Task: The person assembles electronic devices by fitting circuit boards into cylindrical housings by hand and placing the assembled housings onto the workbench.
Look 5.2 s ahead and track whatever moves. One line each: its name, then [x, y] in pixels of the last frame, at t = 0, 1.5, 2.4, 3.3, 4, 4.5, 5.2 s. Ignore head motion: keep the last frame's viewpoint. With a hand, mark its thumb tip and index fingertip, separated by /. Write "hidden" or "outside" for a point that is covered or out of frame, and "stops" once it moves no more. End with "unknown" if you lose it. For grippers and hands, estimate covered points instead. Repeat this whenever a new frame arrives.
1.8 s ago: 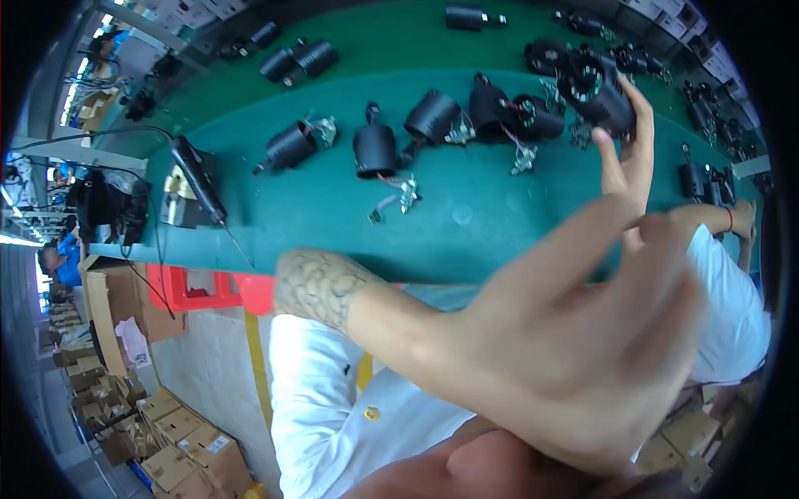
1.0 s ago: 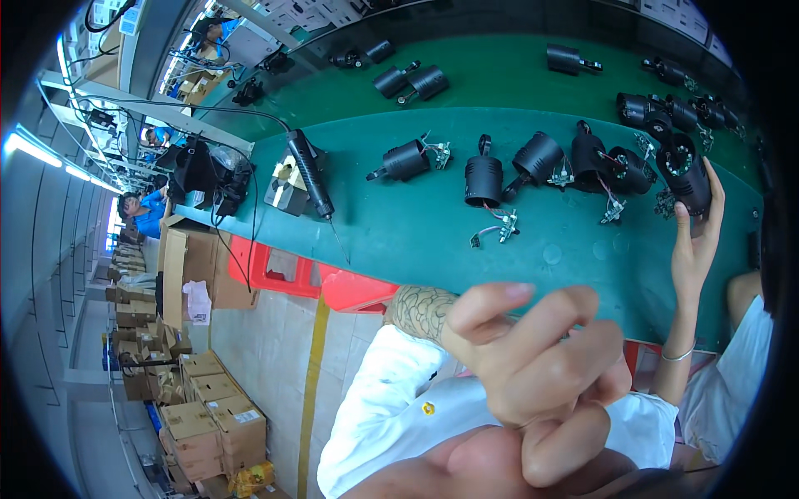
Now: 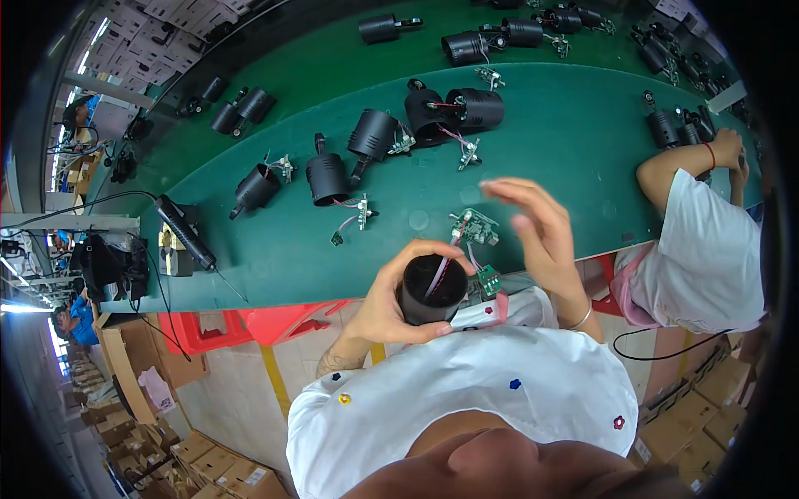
black cylindrical housing with wired circuit board: [432, 288] [452, 312] [446, 276] [445, 279] [426, 278] [431, 274] [432, 258]
left hand: [449, 333]/[453, 250] [469, 351]/[447, 252] [477, 291]/[450, 222] [462, 294]/[435, 200] [455, 287]/[373, 198] [459, 280]/[386, 201] [458, 275]/[433, 216]
right hand: [490, 235]/[478, 205] [449, 246]/[440, 256] [469, 270]/[462, 274] [456, 281]/[445, 285] [433, 286]/[416, 253] [433, 288]/[416, 255] [441, 257]/[441, 247]

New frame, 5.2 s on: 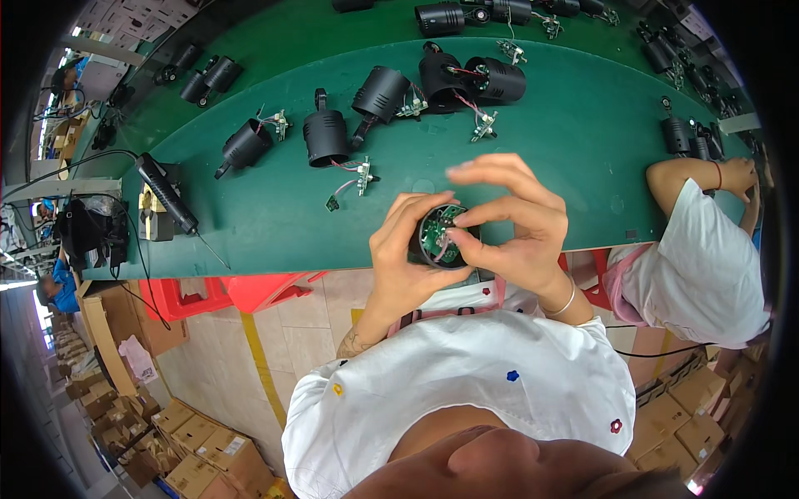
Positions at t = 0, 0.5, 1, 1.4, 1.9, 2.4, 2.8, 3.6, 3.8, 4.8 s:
black cylindrical housing with wired circuit board: [443, 235] [440, 243] [439, 245] [440, 247] [431, 239] [431, 237] [434, 237] [573, 26] [574, 30] [552, 18]
black cylindrical housing with wired circuit board: [511, 10] [511, 10] [511, 10] [511, 10] [511, 10] [511, 10] [511, 10] [511, 10] [511, 10] [422, 2]
left hand: [466, 255]/[448, 189] [473, 244]/[442, 207] [468, 242]/[437, 210] [465, 237]/[444, 218] [453, 225]/[430, 212] [453, 230]/[422, 206] [465, 236]/[423, 205] [148, 493]/[112, 443] [143, 423]/[121, 383] [144, 462]/[124, 446]
right hand: [454, 235]/[457, 225] [447, 250]/[452, 245] [438, 251]/[444, 247] [442, 255]/[454, 255] [426, 256]/[436, 191] [427, 263]/[432, 184] [441, 258]/[437, 179] [580, 34]/[593, 16] [583, 39]/[592, 22] [527, 31]/[526, 22]

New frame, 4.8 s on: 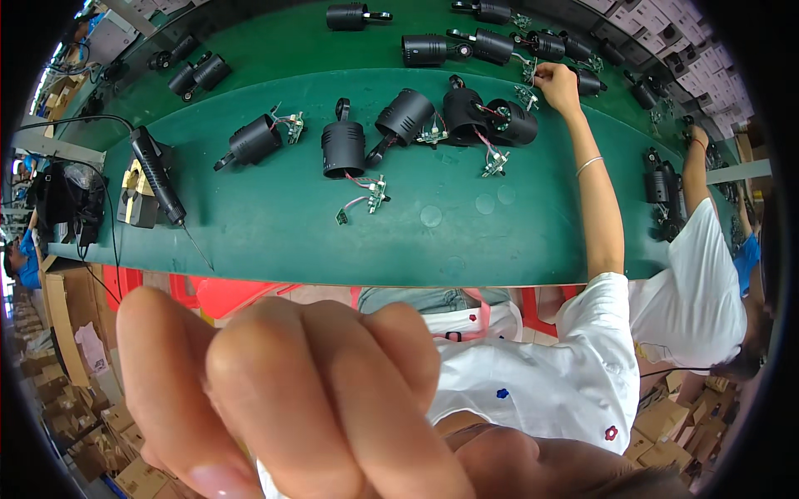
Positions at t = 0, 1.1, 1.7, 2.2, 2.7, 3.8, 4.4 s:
black cylindrical housing with wired circuit board: [492, 47] [558, 107] [469, 266] [466, 300] [448, 302] [465, 269] [458, 270]
left hand: outside [227, 474]/[274, 395] [479, 296]/[473, 220] [470, 331]/[500, 262] [429, 335]/[492, 255] [489, 304]/[470, 234] [485, 294]/[454, 221]
right hand: [535, 79]/[535, 70] [630, 91]/[630, 74] [530, 210]/[552, 206] [511, 227]/[528, 232] [512, 249]/[519, 232] [522, 272]/[537, 263] [512, 255]/[528, 247]

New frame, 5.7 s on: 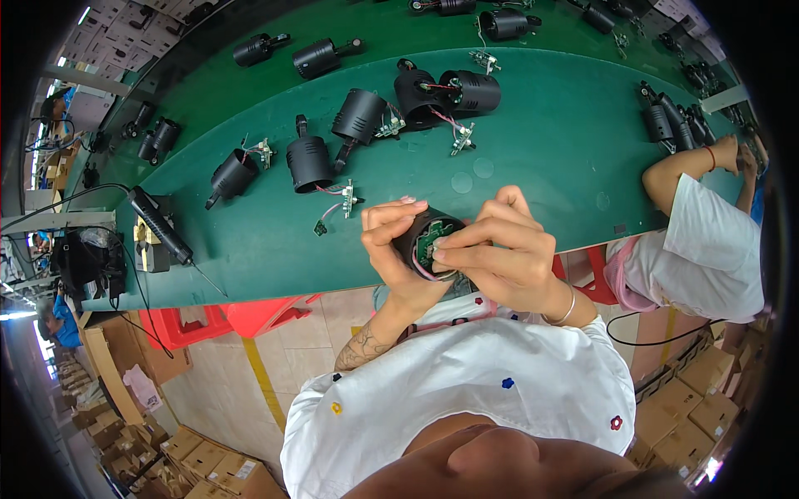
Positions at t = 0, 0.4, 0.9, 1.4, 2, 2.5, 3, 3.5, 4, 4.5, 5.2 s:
black cylindrical housing with wired circuit board: [431, 243] [425, 238] [423, 237] [418, 235] [427, 239] [416, 227] [433, 229] [436, 236] [431, 245] [422, 242] [417, 241]
left hand: [458, 235]/[411, 224] [448, 230]/[406, 218] [441, 227]/[407, 210] [442, 231]/[406, 208] [446, 232]/[407, 212] [445, 228]/[400, 198] [460, 232]/[419, 193] [464, 234]/[424, 205] [435, 234]/[412, 227] [424, 232]/[403, 230] [436, 229]/[394, 226]
right hand: [450, 254]/[440, 261] [454, 244]/[434, 251] [453, 240]/[433, 242] [440, 234]/[432, 217] [431, 250]/[408, 198] [438, 255]/[437, 230] [446, 245]/[457, 231] [443, 240]/[452, 228] [425, 256]/[426, 250] [415, 251]/[428, 202] [406, 267]/[416, 197]

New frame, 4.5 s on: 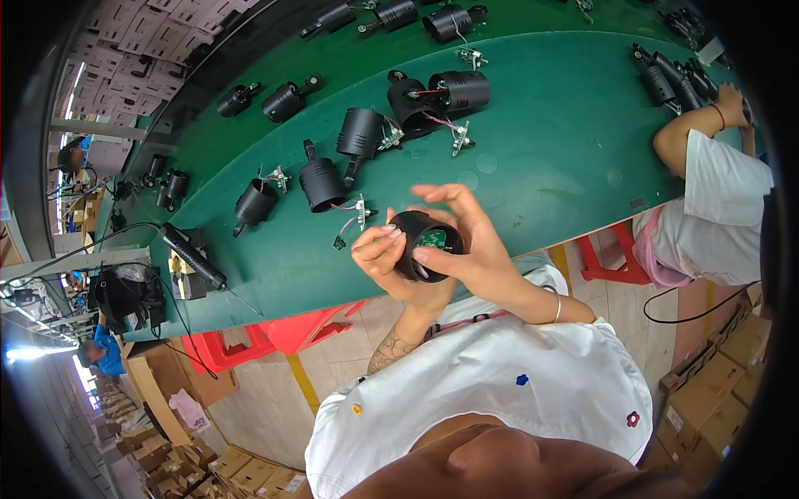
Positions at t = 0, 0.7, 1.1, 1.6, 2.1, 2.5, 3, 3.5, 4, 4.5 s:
black cylindrical housing with wired circuit board: [426, 246] [419, 245] [421, 243] [504, 60] [513, 17] [509, 16] [476, 15] stops
black cylindrical housing with wired circuit board: [335, 16] [335, 16] [335, 16] [335, 16] [321, 22] [297, 28] [352, 196] [390, 236] [390, 229] [426, 241]
left hand: [428, 236]/[404, 236] [441, 231]/[396, 234] [447, 229]/[394, 230] [419, 184]/[389, 146] [320, 38]/[299, 18] [312, 42]/[292, 30] [384, 185]/[353, 153] [430, 226]/[397, 205] [427, 225]/[393, 204] [462, 255]/[434, 214]
right hand: [420, 255]/[426, 207] [414, 271]/[415, 204] [418, 265]/[423, 200] [500, 80]/[518, 35] [503, 33]/[507, 9] [487, 34]/[502, 7] [479, 139]/[462, 118] [486, 218]/[480, 199] [484, 225]/[477, 209] [490, 189]/[496, 148]

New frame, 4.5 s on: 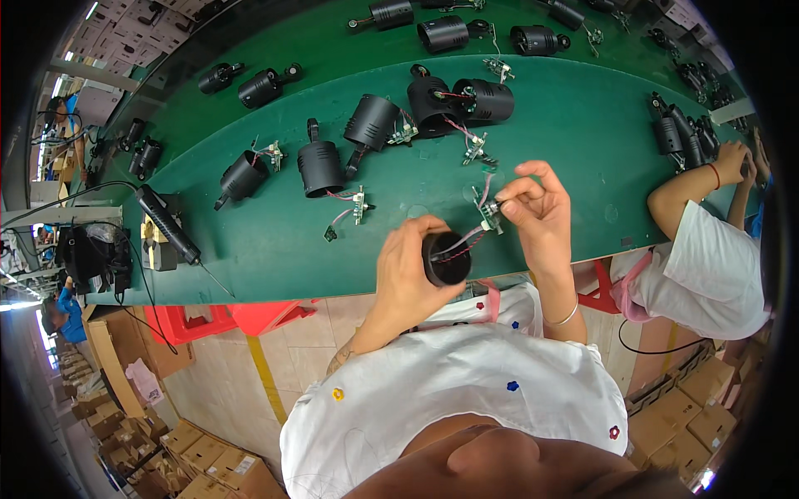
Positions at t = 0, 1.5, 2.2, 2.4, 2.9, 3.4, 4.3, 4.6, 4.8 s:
black cylindrical housing with wired circuit board: [446, 258] [485, 280] [474, 256] [474, 256] [465, 254] [465, 286] [473, 298] [467, 268] [469, 265]
left hand: [456, 266]/[437, 222] [481, 303]/[498, 247] [484, 290]/[458, 231] [483, 292]/[460, 228] [478, 276]/[449, 210] [446, 341]/[479, 248] [465, 316]/[488, 271] [482, 293]/[464, 241] [481, 289]/[462, 235]
right hand: [498, 207]/[512, 168] [499, 225]/[499, 204] [496, 241]/[503, 221] [491, 251]/[492, 235] [477, 260]/[472, 255] [541, 242]/[549, 237] [493, 240]/[493, 221] [485, 246]/[492, 228] [481, 249]/[490, 242]

